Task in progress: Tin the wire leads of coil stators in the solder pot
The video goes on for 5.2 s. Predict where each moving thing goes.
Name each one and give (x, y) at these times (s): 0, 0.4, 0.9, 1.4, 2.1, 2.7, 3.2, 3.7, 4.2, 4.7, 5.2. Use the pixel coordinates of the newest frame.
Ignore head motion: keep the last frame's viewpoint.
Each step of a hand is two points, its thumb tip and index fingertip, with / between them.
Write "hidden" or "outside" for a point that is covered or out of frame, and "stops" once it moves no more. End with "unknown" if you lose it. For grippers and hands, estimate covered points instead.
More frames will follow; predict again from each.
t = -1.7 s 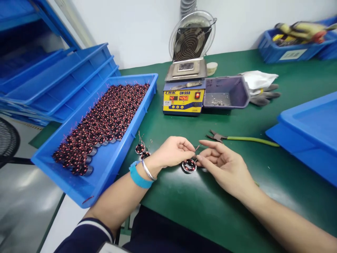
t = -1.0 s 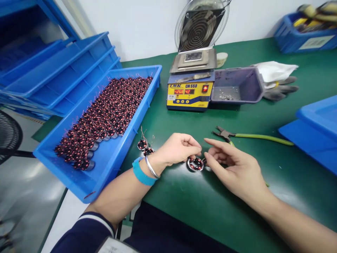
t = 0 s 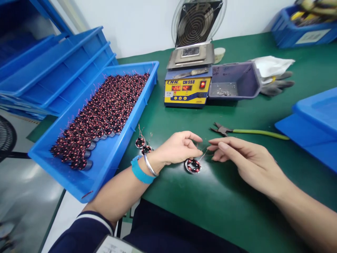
copper-wound coil stator: (193, 166) (193, 166) (193, 168) (193, 168) (196, 165) (195, 166) (194, 169) (193, 170) (194, 170) (193, 171) (201, 160)
left hand: (203, 154)/(202, 144) (201, 151)/(201, 151) (204, 156)/(203, 157) (205, 158)/(204, 158) (207, 152)/(205, 153) (205, 154)/(204, 154) (206, 159)/(206, 159) (204, 159)/(205, 160) (204, 160)/(205, 161) (204, 159)/(204, 160) (186, 120)/(183, 124)
right hand: (215, 142)/(207, 145) (207, 153)/(206, 156) (206, 151)/(204, 158) (207, 152)/(205, 160) (215, 152)/(207, 153) (214, 153)/(208, 155) (208, 153)/(212, 167) (208, 153)/(210, 167) (209, 154)/(211, 168) (218, 153)/(218, 160) (195, 161)/(197, 156)

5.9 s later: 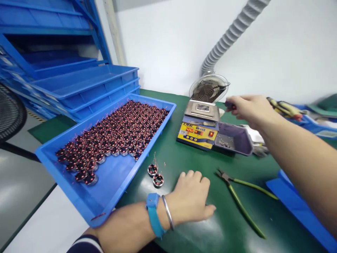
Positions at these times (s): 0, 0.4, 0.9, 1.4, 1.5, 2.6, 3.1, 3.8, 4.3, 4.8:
copper-wound coil stator: (230, 105) (214, 93) (213, 95) (211, 96) (215, 91) outside outside hidden hidden hidden
copper-wound coil stator: (158, 180) (158, 180) (158, 180) (158, 180) (158, 180) (158, 180) (167, 181) (199, 192) (200, 196) (199, 197)
left hand: (216, 209)/(205, 190) (212, 206)/(202, 184) (211, 205)/(202, 183) (211, 204)/(202, 182) (210, 204)/(201, 181) (199, 210)/(192, 185) (171, 185)/(162, 181) (208, 202)/(195, 182) (203, 187)/(204, 184) (203, 187)/(203, 185)
right hand: (225, 99)/(224, 108) (207, 92)/(215, 91) unknown

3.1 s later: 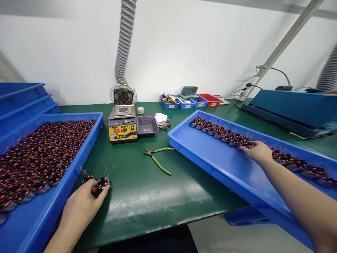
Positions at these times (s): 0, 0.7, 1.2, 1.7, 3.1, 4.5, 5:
copper-wound coil stator: (102, 184) (126, 174) (127, 177) (126, 177) (127, 181) stops
left hand: (107, 185)/(100, 187) (134, 176)/(126, 168) (132, 168)/(131, 166) (132, 169)/(130, 167) (135, 172)/(134, 164) (133, 169)/(131, 169) (133, 169)/(132, 170)
right hand: (238, 141)/(241, 141) (128, 171)/(131, 165) (132, 164)/(127, 160) (134, 165)/(128, 161) (136, 162)/(138, 165) (135, 169)/(133, 169) (132, 170)/(135, 169)

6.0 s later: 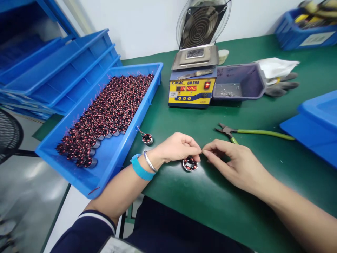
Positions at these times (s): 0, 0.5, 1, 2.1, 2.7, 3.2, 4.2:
copper-wound coil stator: (190, 164) (191, 162) (190, 162) (189, 165) (186, 169) stops
left hand: (201, 152)/(200, 154) (198, 149)/(199, 149) (197, 149)/(198, 150) (199, 153)/(199, 155) (197, 159)/(198, 160) (195, 156)/(196, 158) (195, 159)/(195, 161)
right hand: (204, 149)/(203, 156) (206, 150)/(199, 151) (206, 150)/(198, 152) (208, 153)/(202, 155) (199, 155)/(204, 164) (205, 156)/(199, 157) (198, 157)/(199, 161)

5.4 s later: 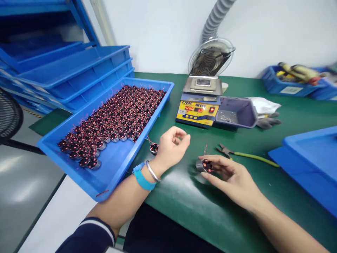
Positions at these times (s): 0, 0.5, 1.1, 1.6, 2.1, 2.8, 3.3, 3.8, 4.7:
copper-wound coil stator: (205, 166) (226, 61) (213, 65) (216, 64) (305, 98) hidden hidden hidden hidden
copper-wound coil stator: (154, 148) (154, 148) (154, 148) (154, 148) (162, 143) (175, 143) (184, 159) (189, 162) (188, 165)
left hand: (189, 134)/(185, 136) (185, 151)/(174, 138) (186, 154)/(175, 132) (188, 156)/(176, 132) (189, 158)/(183, 135) (188, 146)/(177, 145) (200, 167)/(188, 159) (199, 152)/(194, 150) (192, 155)/(194, 154)
right hand: (200, 172)/(199, 161) (229, 41)/(225, 69) (206, 61)/(207, 69) (209, 53)/(210, 61) unknown

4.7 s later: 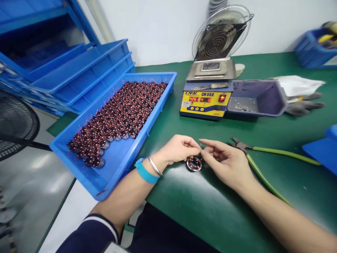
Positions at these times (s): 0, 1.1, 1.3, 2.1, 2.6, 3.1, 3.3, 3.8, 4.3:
left hand: (198, 152)/(200, 151) (202, 156)/(201, 151) (202, 156)/(201, 140) (199, 153)/(201, 151) (202, 151)/(202, 151) (203, 151)/(201, 151) (204, 151)/(203, 152) (207, 156)/(205, 155) (208, 155)/(206, 155)

